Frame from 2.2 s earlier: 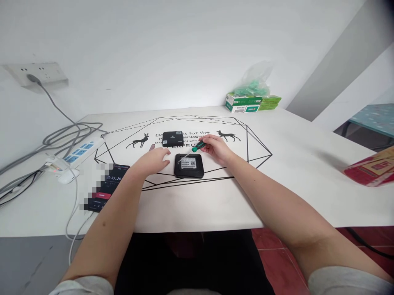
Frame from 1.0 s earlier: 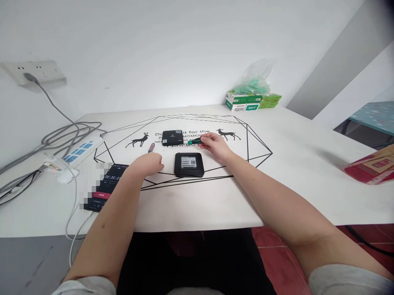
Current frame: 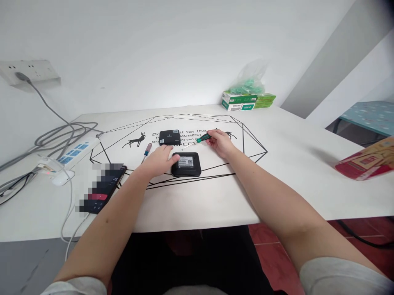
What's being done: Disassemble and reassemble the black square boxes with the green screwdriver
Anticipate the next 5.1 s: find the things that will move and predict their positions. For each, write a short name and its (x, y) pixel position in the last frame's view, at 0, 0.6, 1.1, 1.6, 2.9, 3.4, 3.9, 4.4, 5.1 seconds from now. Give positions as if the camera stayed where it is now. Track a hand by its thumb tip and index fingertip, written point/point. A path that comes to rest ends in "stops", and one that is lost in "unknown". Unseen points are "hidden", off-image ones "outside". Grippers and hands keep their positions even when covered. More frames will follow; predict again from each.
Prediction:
green and black screwdriver: (201, 139) (206, 141) (207, 141) (207, 140) (203, 136) (196, 138) stops
left hand: (178, 155)/(175, 151) (189, 179)/(188, 155) (191, 178)/(190, 155) (191, 178)/(191, 154) (184, 179)/(180, 150) (179, 184)/(181, 151) (180, 184)/(183, 152) (181, 184)/(176, 149) (181, 183)/(177, 149)
right hand: (206, 132)/(209, 134) (209, 132)/(211, 134) (210, 132)/(211, 133) (210, 130)/(212, 132) (208, 127)/(207, 121) (198, 131)/(194, 125) (199, 131)/(192, 123) (197, 128)/(195, 126) (197, 127)/(188, 125)

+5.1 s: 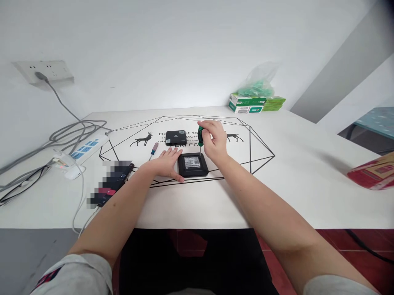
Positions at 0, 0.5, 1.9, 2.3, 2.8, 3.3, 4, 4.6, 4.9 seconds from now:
green and black screwdriver: (201, 139) (202, 141) (203, 140) (202, 141) (203, 141) (205, 134) (194, 141) stops
black square box: (193, 165) (193, 165) (192, 165) (193, 165) (192, 165) (193, 164) (200, 169) stops
left hand: (186, 184)/(183, 150) (186, 184)/(182, 150) (184, 182)/(181, 150) (185, 183)/(182, 149) (185, 183)/(182, 149) (186, 183)/(184, 151) (191, 187)/(190, 154) stops
right hand: (205, 129)/(196, 126) (198, 131)/(200, 129) (203, 131)/(202, 128) (203, 129)/(201, 128) (199, 132)/(202, 129) (203, 128)/(211, 119) (190, 139)/(194, 128) (196, 133)/(193, 127) (194, 135)/(198, 130)

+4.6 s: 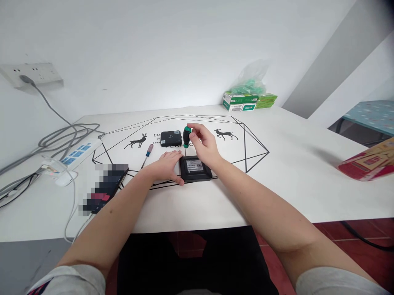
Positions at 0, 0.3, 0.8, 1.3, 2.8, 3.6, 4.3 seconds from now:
right hand: (190, 133)/(186, 127) (187, 135)/(191, 130) (187, 134)/(183, 128) (185, 135)/(189, 130) (183, 135)/(184, 131) (184, 137)/(189, 131) (185, 140)/(182, 129)

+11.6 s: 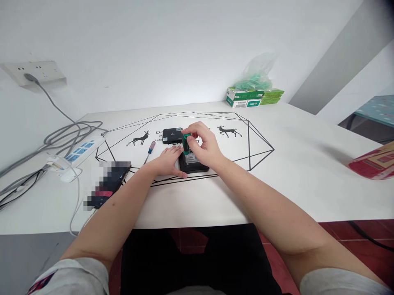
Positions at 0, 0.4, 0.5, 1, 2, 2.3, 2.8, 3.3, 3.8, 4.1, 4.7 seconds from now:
green and black screwdriver: (187, 147) (189, 142) (202, 135) (207, 141) (216, 150) (216, 150) hidden hidden hidden hidden hidden
black square box: hidden hidden (194, 161) (194, 160) (176, 154) (179, 155) (191, 154) (195, 145) (196, 135) stops
right hand: (189, 137)/(182, 135) (189, 133)/(187, 126) (201, 124)/(198, 119) (207, 143)/(207, 141) (171, 162)/(172, 143) (180, 172)/(175, 145) (194, 168)/(186, 147) (195, 156)/(194, 140) (198, 142)/(199, 137) (196, 140)/(196, 137) (196, 140)/(196, 138)

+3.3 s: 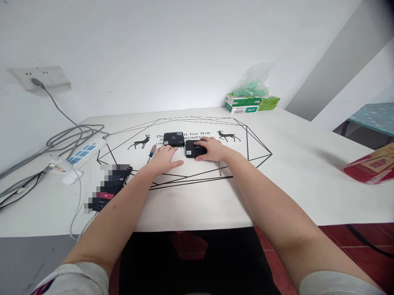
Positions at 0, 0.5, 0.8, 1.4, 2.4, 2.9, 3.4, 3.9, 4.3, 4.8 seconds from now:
black square box: (196, 148) (197, 139) (195, 138) stops
left hand: (183, 161)/(178, 150) (176, 153)/(168, 143) (175, 152)/(168, 143) (175, 153)/(166, 142) (174, 153)/(165, 142) (175, 154)/(166, 142) (179, 154)/(174, 141) (185, 147)/(177, 132) (187, 148)/(180, 133) (186, 140)/(181, 133)
right hand: (195, 159)/(194, 144) (199, 146)/(199, 141) (196, 144)/(197, 141) (197, 144)/(196, 142) (197, 144)/(196, 142) (197, 144)/(196, 142) (200, 146)/(197, 135) (204, 146)/(205, 139) (202, 144)/(199, 137) (204, 144)/(198, 137)

